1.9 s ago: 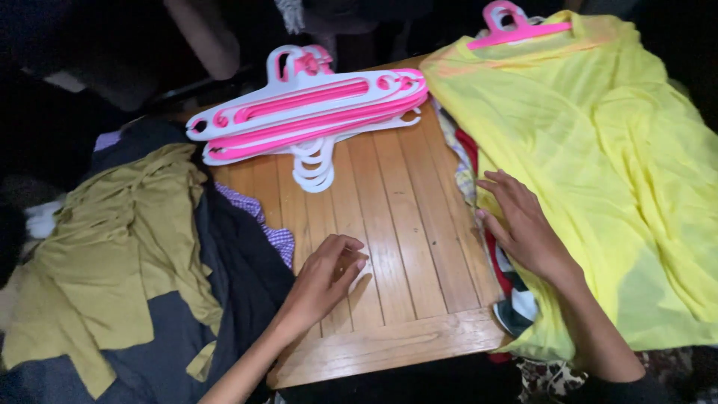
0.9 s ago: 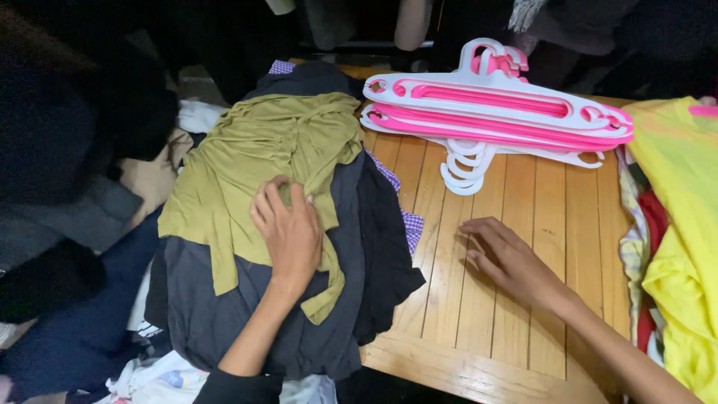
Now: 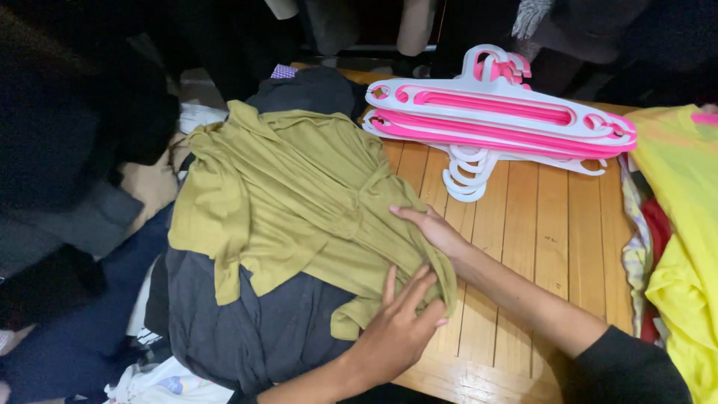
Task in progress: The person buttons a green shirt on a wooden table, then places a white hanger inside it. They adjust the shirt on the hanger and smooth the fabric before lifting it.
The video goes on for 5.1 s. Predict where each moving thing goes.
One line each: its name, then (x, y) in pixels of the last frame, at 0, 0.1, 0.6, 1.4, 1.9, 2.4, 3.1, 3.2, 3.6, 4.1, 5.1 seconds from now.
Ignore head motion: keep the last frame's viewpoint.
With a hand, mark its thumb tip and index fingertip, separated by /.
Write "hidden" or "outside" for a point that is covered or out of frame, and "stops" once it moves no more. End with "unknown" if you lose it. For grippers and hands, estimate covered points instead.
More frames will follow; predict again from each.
olive green button shirt: (314, 208) (323, 208) (434, 244) (492, 260) (491, 245) (485, 229) (484, 234) stops
left hand: (442, 315)/(432, 318) (448, 316)/(440, 320) (549, 389)/(544, 364) (434, 201)/(427, 174) (401, 180)/(423, 164) (509, 334)/(521, 300) (441, 217)/(439, 215) (458, 223)/(455, 220) (511, 298)/(514, 297) (533, 268)/(534, 265) (536, 276)/(526, 276)
right hand: (387, 207)/(378, 213) (413, 201)/(408, 205) (548, 239)/(545, 210) (599, 227)/(591, 205) (624, 213)/(621, 187) (555, 301)/(557, 277) (605, 316)/(600, 317) (596, 328)/(594, 328) (560, 277)/(555, 276) (539, 277)/(545, 274) (542, 282)/(540, 281)

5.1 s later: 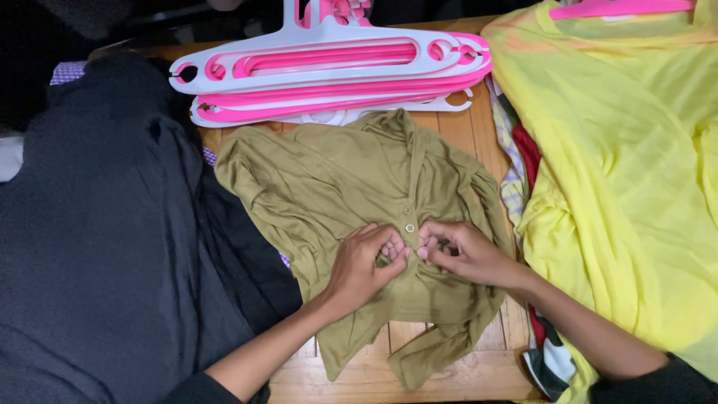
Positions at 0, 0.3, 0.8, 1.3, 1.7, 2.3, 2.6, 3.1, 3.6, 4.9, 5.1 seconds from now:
left hand: (408, 254)/(397, 257) (407, 252)/(397, 256) (408, 253)/(404, 252) (409, 258)/(403, 254) (416, 260)/(404, 250) (417, 280)/(413, 277) (416, 264)/(418, 259) (407, 245)/(402, 242) (405, 247)/(399, 245) (398, 231)/(400, 208) (400, 238)/(400, 231)
right hand: (422, 253)/(421, 253) (421, 258)/(422, 258) (423, 251)/(422, 251) (419, 257)/(422, 257) (422, 249)/(422, 247) (433, 228)/(429, 227) (419, 240)/(415, 228) (418, 245)/(418, 242) (418, 242)/(416, 245) (421, 254)/(423, 252) (418, 248)/(419, 241)

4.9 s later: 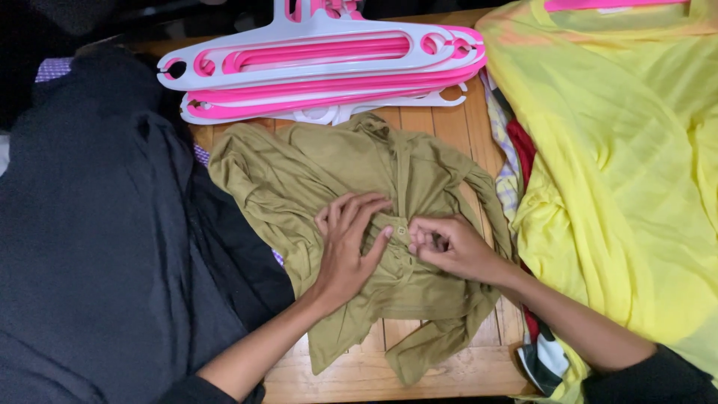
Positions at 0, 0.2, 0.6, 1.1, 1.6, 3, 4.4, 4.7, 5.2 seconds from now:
left hand: (391, 228)/(393, 205) (393, 235)/(393, 228) (399, 240)/(398, 233) (407, 251)/(404, 243) (405, 246)/(408, 238) (328, 194)/(325, 192) (365, 236)/(378, 220) (367, 238)/(379, 222) (328, 223)/(348, 215)
right hand: (415, 251)/(417, 249) (412, 245)/(412, 238) (408, 237)/(409, 233) (409, 245)/(415, 244) (411, 243)/(414, 239) (417, 233)/(416, 211) (399, 256)/(396, 245) (399, 258)/(400, 252) (451, 192)/(450, 177)

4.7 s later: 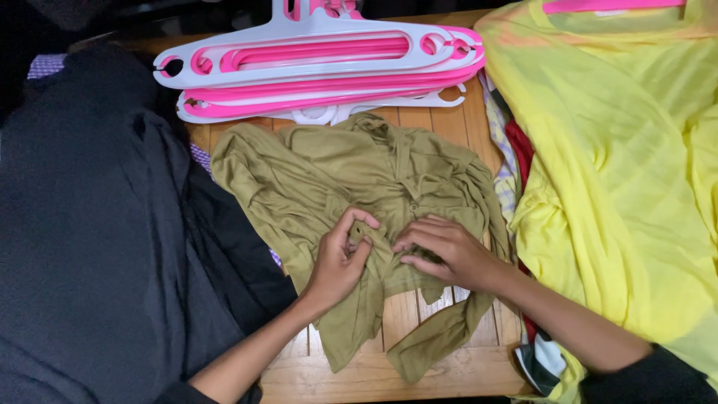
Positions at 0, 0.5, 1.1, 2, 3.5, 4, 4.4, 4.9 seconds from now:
olive green button shirt: (365, 208) (366, 213) (349, 216) (347, 205) (376, 247) (375, 228) (380, 227) (381, 240)
left hand: (366, 238)/(378, 222) (327, 223)/(348, 215) (288, 201)/(228, 168) (352, 261)/(355, 261) (262, 212)/(241, 163) (254, 212)/(254, 201) (283, 197)/(265, 229) (240, 189)/(212, 232)
right hand: (398, 258)/(399, 252) (451, 192)/(449, 177) (427, 229)/(438, 214) (484, 180)/(480, 180) (446, 205)/(445, 204) (497, 167)/(495, 165) (445, 204)/(438, 179) (548, 154)/(536, 134)

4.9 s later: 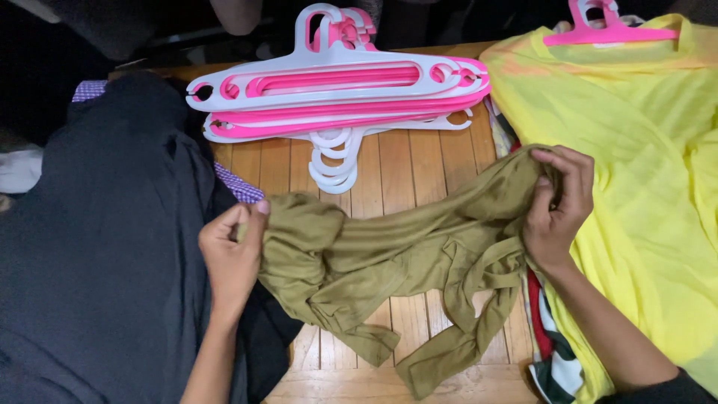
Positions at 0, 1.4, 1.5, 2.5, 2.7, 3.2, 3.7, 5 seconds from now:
olive green button shirt: (393, 252) (380, 247) (381, 246) (378, 244) (379, 249) (379, 263) (384, 267) (389, 282)
white plastic hanger: (330, 68) (330, 68) (330, 68) (330, 68) (330, 68) (330, 68) (327, 71) (397, 176)
left hand: (261, 203)/(235, 242) (269, 205)/(233, 185) (298, 215)/(277, 205) (357, 311)/(358, 315) (354, 328)/(354, 330) (354, 267)/(351, 263) (348, 269)/(346, 255) (293, 220)/(273, 231)
right hand: (550, 174)/(538, 155) (458, 215)/(463, 194) (457, 216)/(461, 188) (451, 274)/(443, 270) (470, 283)/(472, 292) (439, 224)/(433, 217) (406, 121)/(396, 93) (433, 197)/(447, 193)

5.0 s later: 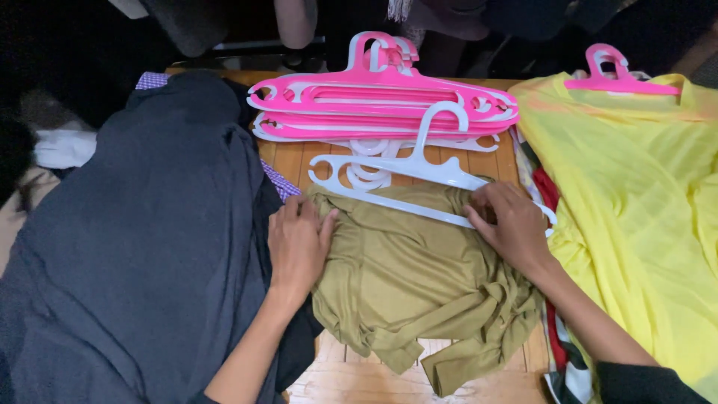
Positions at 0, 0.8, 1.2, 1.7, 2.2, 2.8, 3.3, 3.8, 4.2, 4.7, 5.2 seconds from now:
olive green button shirt: (421, 281) (423, 273) (424, 270) (423, 263) (425, 263) (425, 264) (424, 268) (428, 263) (425, 266) stops
white plastic hanger: (432, 185) (448, 185) (464, 193) (467, 196) (457, 195) (437, 202) (436, 206) (437, 204) (425, 207) (388, 164) (400, 186)
left hand: (336, 215)/(315, 223) (320, 213)/(299, 210) (314, 203)/(307, 205) (303, 189)/(300, 202) (342, 206)/(332, 217) (380, 232)/(386, 221) (294, 192)/(308, 202) (320, 202)/(322, 192) (349, 211)/(347, 206) (313, 200)/(306, 198) (325, 204)/(309, 203)
right hand: (466, 207)/(480, 204) (480, 190)/(496, 176) (488, 190)/(510, 182) (499, 193)/(526, 181) (484, 195)/(511, 186) (469, 204)/(486, 190) (471, 204)/(489, 192) (470, 202)/(489, 191) (466, 204)/(481, 192) (514, 176)/(536, 170) (514, 183)/(512, 177)

